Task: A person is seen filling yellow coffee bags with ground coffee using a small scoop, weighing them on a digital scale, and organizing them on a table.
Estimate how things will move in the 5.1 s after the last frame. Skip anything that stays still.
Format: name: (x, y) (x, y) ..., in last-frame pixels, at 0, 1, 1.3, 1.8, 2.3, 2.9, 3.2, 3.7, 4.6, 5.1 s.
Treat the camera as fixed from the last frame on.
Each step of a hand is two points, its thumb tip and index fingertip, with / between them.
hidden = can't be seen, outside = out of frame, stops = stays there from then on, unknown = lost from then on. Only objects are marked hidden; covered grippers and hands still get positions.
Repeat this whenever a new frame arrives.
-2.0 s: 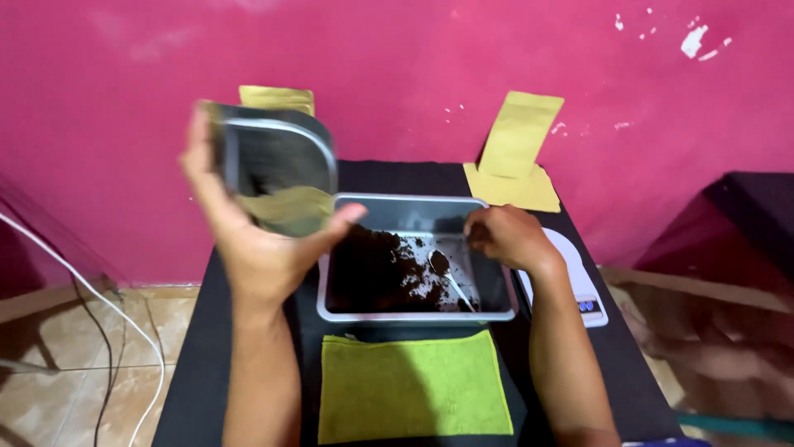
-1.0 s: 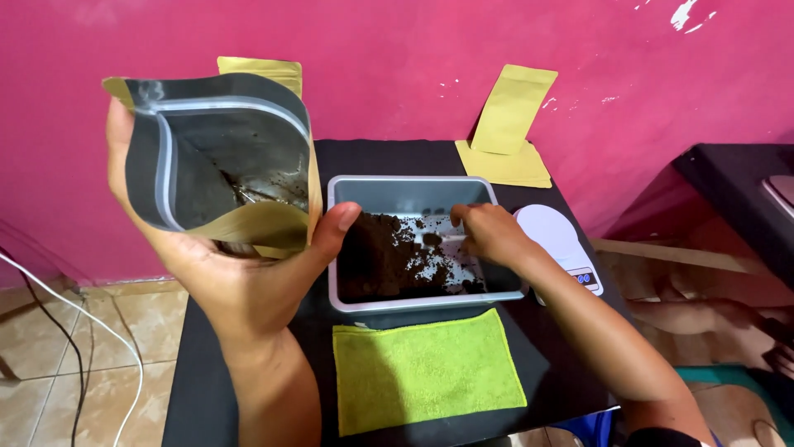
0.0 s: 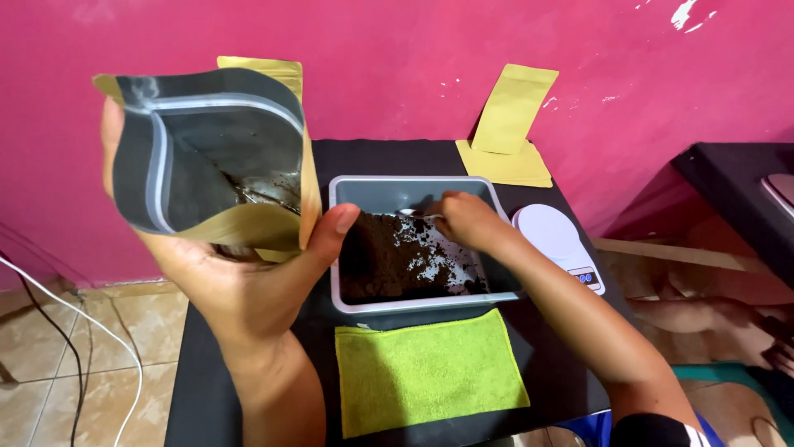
open yellow coffee pouch: (216, 171) (267, 178) (317, 174) (317, 168) (316, 169) (307, 173) (310, 170) (306, 171) (306, 163) (303, 165)
small white scoop: (426, 216) (433, 211) (410, 234) (419, 268) (429, 277) (422, 220) (421, 258) (421, 263) (460, 282) (459, 241)
left hand: (345, 211)/(120, 122) (379, 222)/(182, 100) (406, 220)/(234, 94) (401, 222)/(249, 85) (397, 214)/(244, 88) (393, 217)/(234, 94) (395, 216)/(236, 91) (388, 214)/(233, 93) (389, 205)/(233, 86) (386, 210)/(232, 88)
right hand: (438, 219)/(424, 217) (447, 216)/(433, 214) (432, 244)/(428, 248) (437, 261)/(413, 269) (446, 275)/(432, 283) (445, 224)/(436, 227) (447, 249)/(438, 254) (455, 261)/(436, 269) (463, 278)/(478, 282) (486, 240)/(486, 244)

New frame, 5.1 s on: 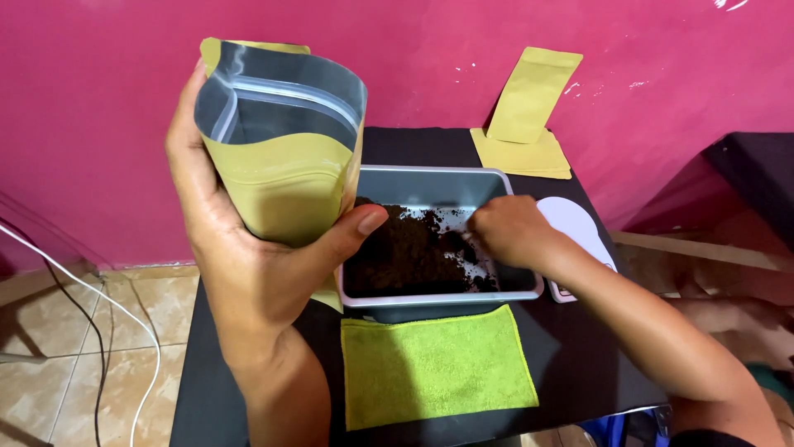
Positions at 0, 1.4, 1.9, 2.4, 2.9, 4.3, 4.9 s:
open yellow coffee pouch: (284, 159) (268, 169) (323, 186) (388, 324) (389, 371) (388, 388) (349, 401)
small white scoop: (466, 235) (446, 251) (435, 264) (460, 245) (455, 290) (426, 266) (442, 257)
left hand: (377, 209)/(203, 73) (366, 219)/(182, 77) (401, 231)/(213, 82) (432, 360)/(380, 250) (429, 403)/(388, 305) (434, 407)/(360, 316) (398, 412)/(313, 344)
right hand: (495, 234)/(495, 239) (473, 253)/(469, 259) (449, 261)/(439, 267) (468, 251)/(469, 253) (467, 292)/(454, 291) (430, 262)/(425, 265) (455, 246)/(445, 248)

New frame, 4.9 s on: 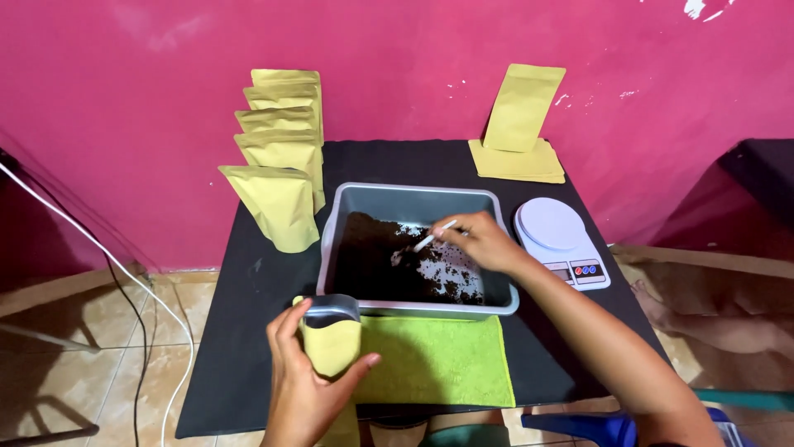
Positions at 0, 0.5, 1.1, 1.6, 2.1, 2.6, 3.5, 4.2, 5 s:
open yellow coffee pouch: (331, 348) (338, 353) (395, 300) (408, 292) (416, 300) (418, 303) (431, 302) (370, 304) (381, 304)
small white scoop: (426, 242) (418, 262) (441, 209) (458, 199) (468, 195) (453, 222) (466, 246) (448, 215) (425, 259)
left hand: (373, 362)/(304, 299) (383, 368)/(319, 312) (431, 303)/(379, 241) (435, 301)/(402, 257) (447, 313)/(398, 267) (449, 316)/(397, 267) (458, 310)/(407, 273) (406, 312)/(341, 288) (415, 313)/(353, 284)
right hand: (436, 232)/(430, 235) (417, 253)/(414, 264) (451, 193)/(445, 202) (471, 179)/(464, 188) (484, 176)/(477, 183) (460, 203)/(454, 210) (475, 228)/(474, 238) (450, 205)/(447, 208) (431, 242)/(430, 250)

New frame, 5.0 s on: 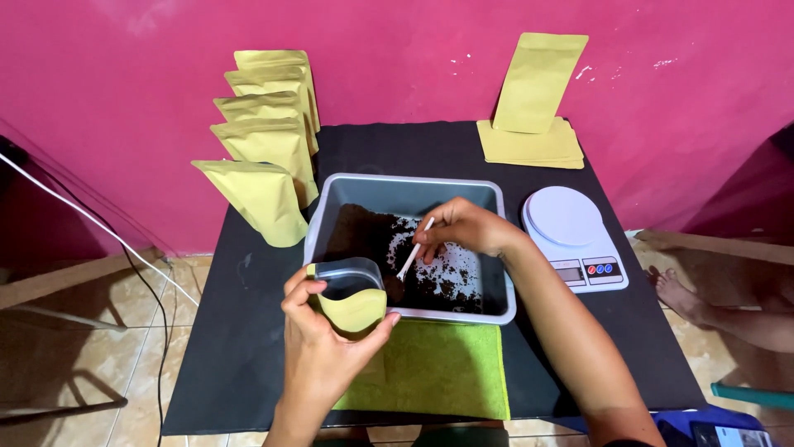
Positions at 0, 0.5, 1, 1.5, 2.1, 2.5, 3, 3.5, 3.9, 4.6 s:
open yellow coffee pouch: (352, 310) (386, 308) (406, 304) (408, 307) (413, 315) (411, 311) (342, 308) (342, 310) (349, 310) (412, 304)
small white scoop: (412, 257) (447, 207) (467, 203) (450, 224) (420, 293) (449, 247) (446, 218) (405, 266) (419, 240) (471, 207)
left hand: (391, 320)/(319, 290) (420, 322)/(362, 278) (436, 322)/(383, 271) (439, 325)/(385, 273) (444, 325)/(386, 285) (443, 324)/(382, 278) (381, 313)/(308, 296) (381, 314)/(309, 298) (390, 317)/(318, 295) (439, 322)/(389, 274)
right hand: (418, 238)/(417, 247) (463, 186)/(459, 194) (487, 178)/(482, 186) (469, 200)/(463, 208) (441, 299)/(425, 292) (475, 228)/(467, 235) (450, 206)/(445, 212) (409, 254)/(406, 263) (426, 221)/(427, 229) (494, 180)/(490, 187)

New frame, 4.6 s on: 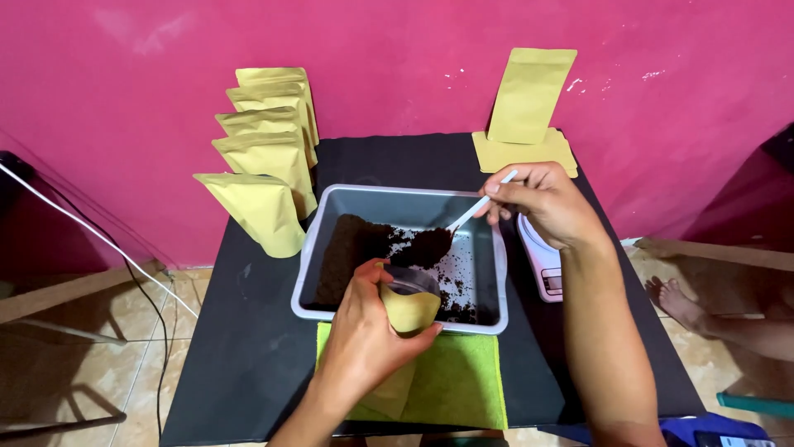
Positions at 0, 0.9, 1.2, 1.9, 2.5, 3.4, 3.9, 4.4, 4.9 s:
open yellow coffee pouch: (408, 312) (409, 320) (407, 321) (330, 318) (328, 318) (332, 320) (344, 321) (395, 309) (402, 312)
small white scoop: (465, 216) (427, 286) (445, 258) (409, 232) (420, 235) (401, 280) (421, 241) (461, 207) (451, 229)
left hand: (436, 330)/(386, 283) (439, 333)/(385, 293) (439, 332)/(380, 289) (370, 324)/(297, 309) (369, 323)/(295, 310) (373, 324)/(298, 310) (384, 328)/(314, 305) (426, 327)/(373, 286) (432, 327)/(379, 284)
right hand: (486, 190)/(483, 197) (436, 282)/(427, 281) (464, 240)/(460, 245) (416, 232)/(412, 231) (430, 235)/(423, 233) (406, 273)/(400, 280) (430, 224)/(426, 230) (480, 185)/(479, 189) (468, 204)/(464, 209)

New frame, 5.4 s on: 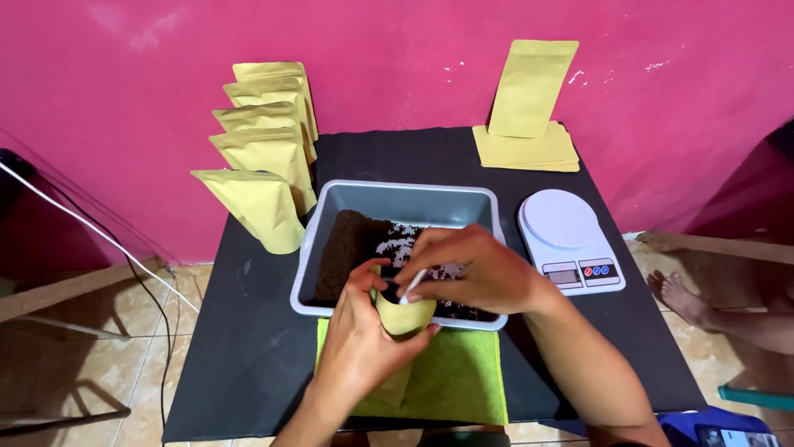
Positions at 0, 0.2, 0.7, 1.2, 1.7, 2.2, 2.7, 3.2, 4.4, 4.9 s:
open yellow coffee pouch: (403, 315) (406, 315) (406, 316) (334, 317) (322, 320) (325, 318) (330, 319) (375, 313) (398, 313) (400, 313)
small white scoop: (411, 284) (421, 289) (440, 253) (441, 211) (407, 259) (401, 279) (399, 265) (449, 208) (450, 219) (425, 251)
left hand: (434, 328)/(380, 290) (437, 330)/(384, 288) (436, 328)/(379, 289) (375, 324)/(304, 310) (364, 326)/(287, 316) (365, 322)/(290, 313) (371, 322)/(294, 309) (409, 329)/(349, 288) (429, 321)/(387, 299) (429, 325)/(401, 300)
right hand: (410, 296)/(398, 288) (422, 285)/(413, 282) (457, 229)/(459, 236) (452, 195)/(450, 198) (413, 254)/(407, 253) (409, 273)/(405, 271) (408, 246)/(406, 254) (469, 186)/(465, 190) (471, 193)/(466, 199) (435, 236)/(430, 235)

